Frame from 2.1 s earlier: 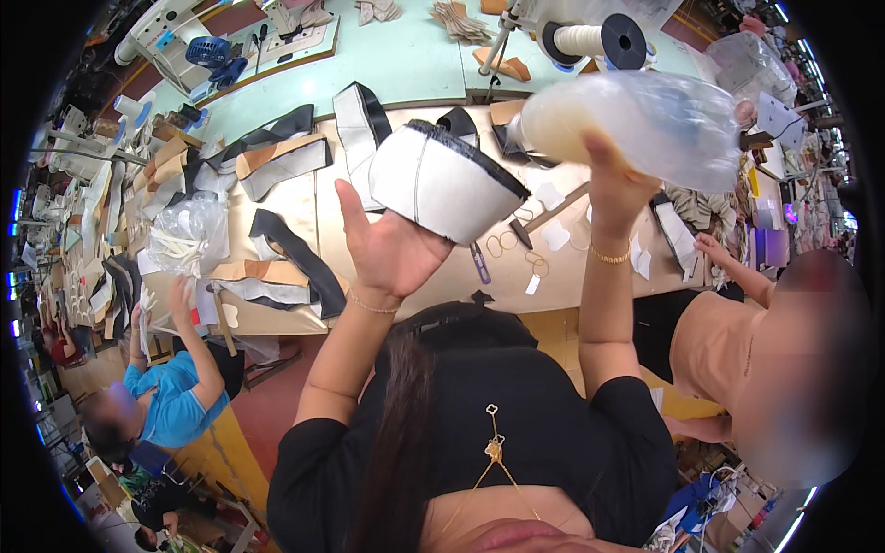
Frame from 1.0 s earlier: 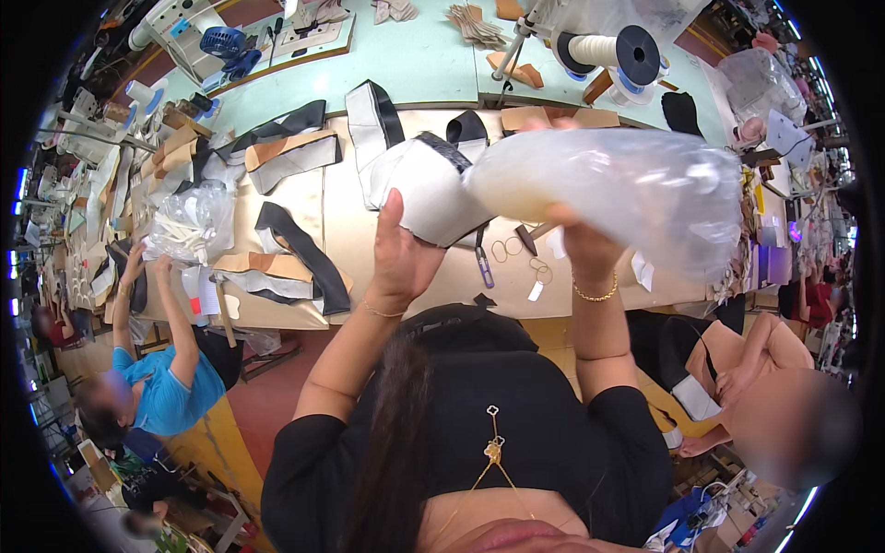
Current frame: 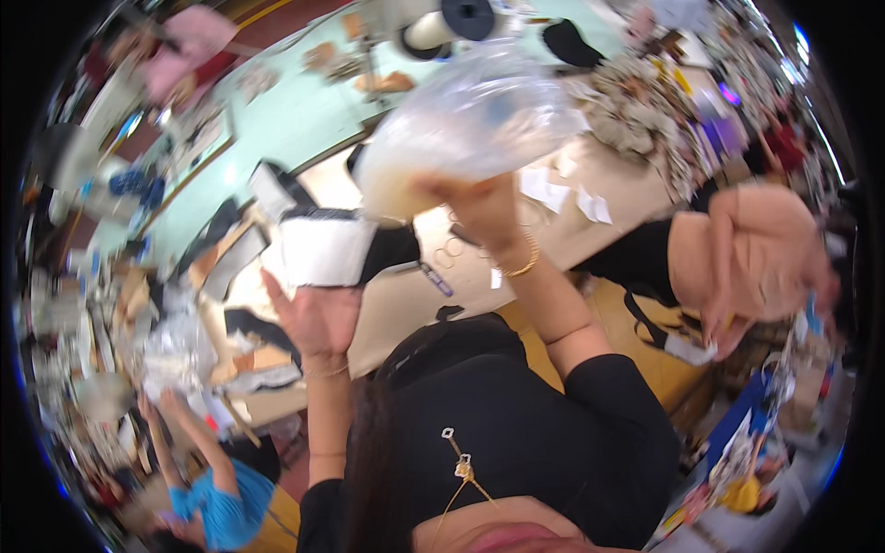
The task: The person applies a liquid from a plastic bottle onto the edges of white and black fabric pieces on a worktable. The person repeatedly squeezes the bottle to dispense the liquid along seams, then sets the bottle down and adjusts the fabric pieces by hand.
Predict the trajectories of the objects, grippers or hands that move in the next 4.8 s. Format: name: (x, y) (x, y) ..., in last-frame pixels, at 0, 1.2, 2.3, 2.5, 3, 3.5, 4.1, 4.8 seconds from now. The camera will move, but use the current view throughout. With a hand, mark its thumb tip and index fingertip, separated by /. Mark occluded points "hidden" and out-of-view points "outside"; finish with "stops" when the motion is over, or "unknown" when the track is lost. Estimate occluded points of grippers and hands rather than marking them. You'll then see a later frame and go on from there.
clear plastic glue bottle: (463, 135) (456, 175) (654, 218) (630, 192) (578, 163) (526, 118) (431, 187) (473, 192)
white and black fabric piece: (336, 249) (362, 238) (548, 86) (535, 93) stops
tan, white and black fabric piece: (341, 179) (341, 179) (341, 179) (481, 101) (468, 119) (425, 191) (373, 291) (348, 295)
left hand: (259, 272)/(320, 220) (284, 248)/(394, 205) (535, 81)/(526, 90) (472, 112)/(459, 102) (441, 122)/(438, 122) (401, 210)/(407, 190) (327, 275)/(360, 247) (288, 274)/(330, 243)
right hand: (402, 194)/(408, 156) (412, 254)/(417, 208) (643, 218)/(659, 207) (615, 198)/(628, 182) (560, 173)/(568, 161) (503, 143)/(510, 116) (410, 229)/(412, 188) (437, 247)/(438, 194)

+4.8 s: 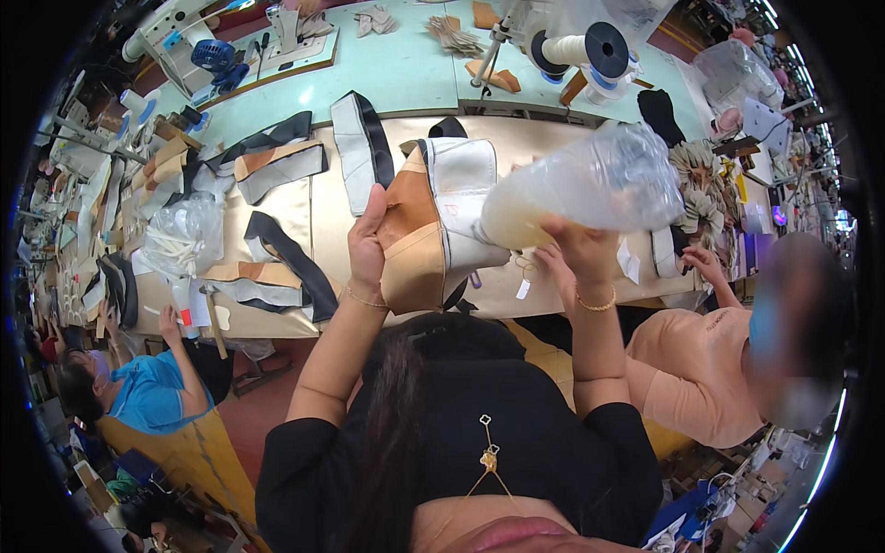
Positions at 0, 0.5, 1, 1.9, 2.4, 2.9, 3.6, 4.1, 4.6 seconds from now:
clear plastic glue bottle: (584, 187) (582, 204) (575, 219) (569, 139) (545, 147) (547, 190) (564, 185) (565, 177) (574, 182)
tan, white and black fabric piece: (440, 224) (452, 235) (454, 246) (444, 232) (437, 228) (436, 225) (361, 142) (354, 133) (339, 157)
left hand: (371, 188)/(426, 178) (385, 189)/(445, 185) (401, 186)/(459, 187) (396, 204)/(431, 196) (394, 210)/(423, 204) (387, 201)/(416, 193) (318, 178)/(327, 190) (344, 178)/(345, 184) (352, 217)/(339, 223)
right hand: (537, 217)/(550, 177) (524, 224)/(543, 163) (532, 222)/(545, 153) (523, 165)/(552, 133) (509, 182)/(525, 150) (518, 214)/(536, 178) (551, 197)/(573, 169) (550, 187)/(558, 172) (564, 188)/(569, 177)

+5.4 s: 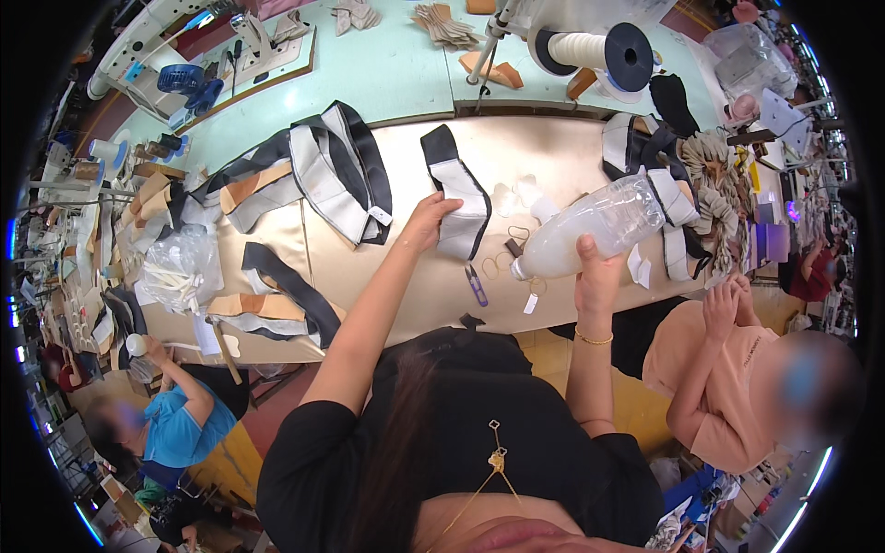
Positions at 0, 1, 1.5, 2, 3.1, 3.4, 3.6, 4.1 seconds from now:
clear plastic glue bottle: (592, 227) (517, 280) (590, 283) (589, 275) (578, 284) (622, 294) (620, 252) (638, 216)
white and black fabric piece: (458, 198) (353, 430) (364, 518) (357, 531) (397, 366) (426, 401) (439, 407) (420, 345)
left hand: (456, 200)/(461, 194) (334, 252)/(366, 226) (361, 283)/(397, 254) (363, 284)/(420, 247) (311, 256)/(415, 230) (330, 253)/(427, 231) (331, 254)/(430, 228) (298, 249)/(397, 210)
right hand: (589, 236)/(591, 214) (533, 282)/(498, 236) (513, 322)/(589, 200) (523, 307)/(562, 240) (506, 324)/(510, 222) (548, 337)/(577, 204) (543, 279)/(584, 189) (573, 226)/(616, 184)

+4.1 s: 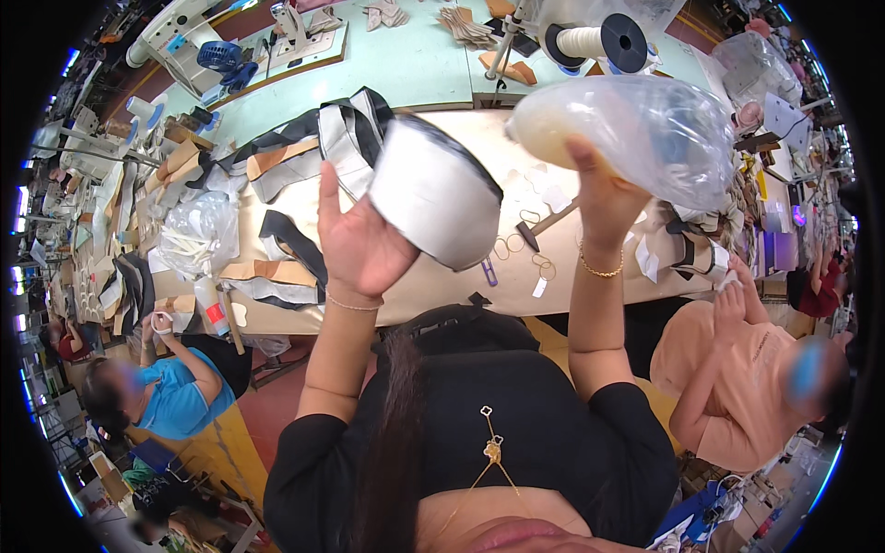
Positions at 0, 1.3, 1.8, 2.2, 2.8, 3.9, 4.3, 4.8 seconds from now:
clear plastic glue bottle: (625, 134) (607, 149) (595, 186) (599, 169) (511, 152) (514, 198) (477, 171) (631, 160)
white and black fabric piece: (436, 191) (431, 216) (435, 201) (442, 195) (482, 250) (468, 244) (462, 241) (449, 193)
left hand: (328, 170)/(419, 146) (339, 176)/(425, 160) (345, 183)/(431, 165) (353, 182)/(444, 166) (349, 165)/(459, 157) (350, 181)/(403, 161) (350, 170)/(434, 165) (352, 177)/(446, 164)
right hand: (569, 140)/(604, 113) (552, 168)/(585, 134) (559, 181)/(574, 150) (569, 175)/(575, 156) (482, 202)/(497, 166) (505, 205)/(532, 185) (475, 190)/(499, 161) (567, 169)/(595, 139)

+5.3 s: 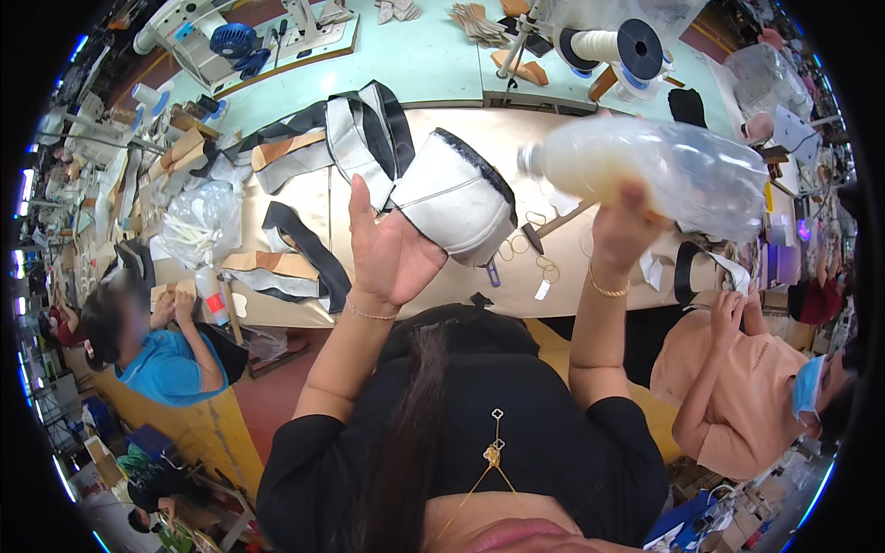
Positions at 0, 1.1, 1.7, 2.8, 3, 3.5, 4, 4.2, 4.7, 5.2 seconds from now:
clear plastic glue bottle: (646, 170) (581, 205) (634, 185) (610, 191) (575, 218) (590, 190) (651, 197) (571, 243) (602, 172) (570, 165)
white and black fabric piece: (454, 198) (430, 184) hidden (436, 192) (429, 183) (433, 181) (435, 211) (433, 216) (436, 216) (442, 204)
left hand: (344, 177)/(455, 166) (332, 171)/(467, 153) unknown
right hand: (608, 176)/(621, 142) (532, 200)/(556, 156) (584, 170)/(610, 142) (527, 211)/(566, 146) (518, 216)/(551, 150) (513, 222)/(544, 148) (608, 206)/(650, 143) (520, 206)/(561, 133) (537, 172)/(575, 135) (505, 183)/(539, 134)

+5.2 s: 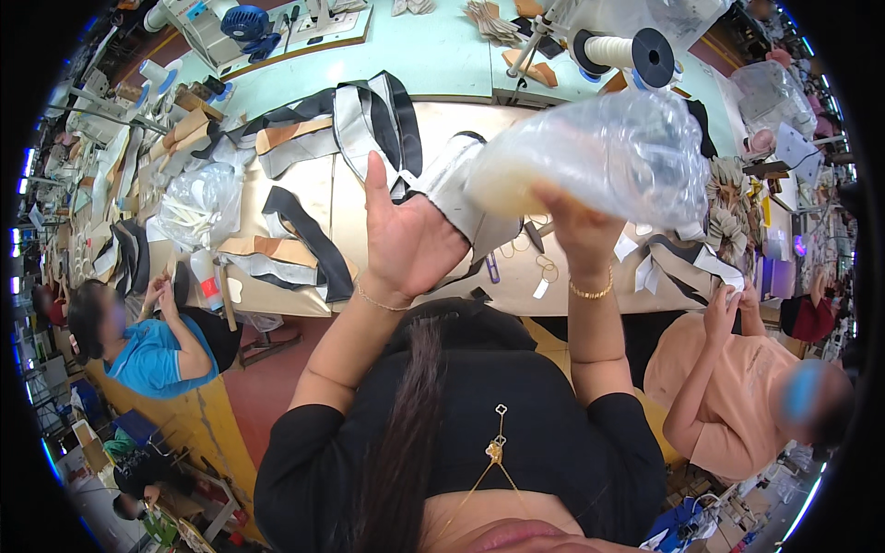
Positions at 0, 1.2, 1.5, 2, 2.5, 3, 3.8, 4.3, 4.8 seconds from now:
clear plastic glue bottle: (588, 163) (639, 176) (648, 160) (667, 155) (615, 143) (599, 175) (614, 165) (612, 172) (593, 147)
white and black fabric piece: (456, 194) (477, 193) (481, 197) (469, 192) (466, 200) (468, 215) (478, 199) (461, 185) (467, 193)
left hand: (367, 157)/(486, 157) (338, 169)/(470, 146) (343, 175)/(471, 154) (347, 168)/(458, 146) (367, 166)/(463, 151) (402, 177)/(471, 169) (418, 177)/(468, 168) (402, 184)/(452, 163) (381, 182)/(483, 178)
right hand: (523, 176)/(558, 131) (546, 180)/(569, 138) (560, 159)/(596, 126) (585, 157)/(612, 127) (554, 164)/(585, 134) (546, 182)/(571, 155) (557, 180)/(596, 149) (562, 180)/(597, 145) (524, 172)/(552, 136)

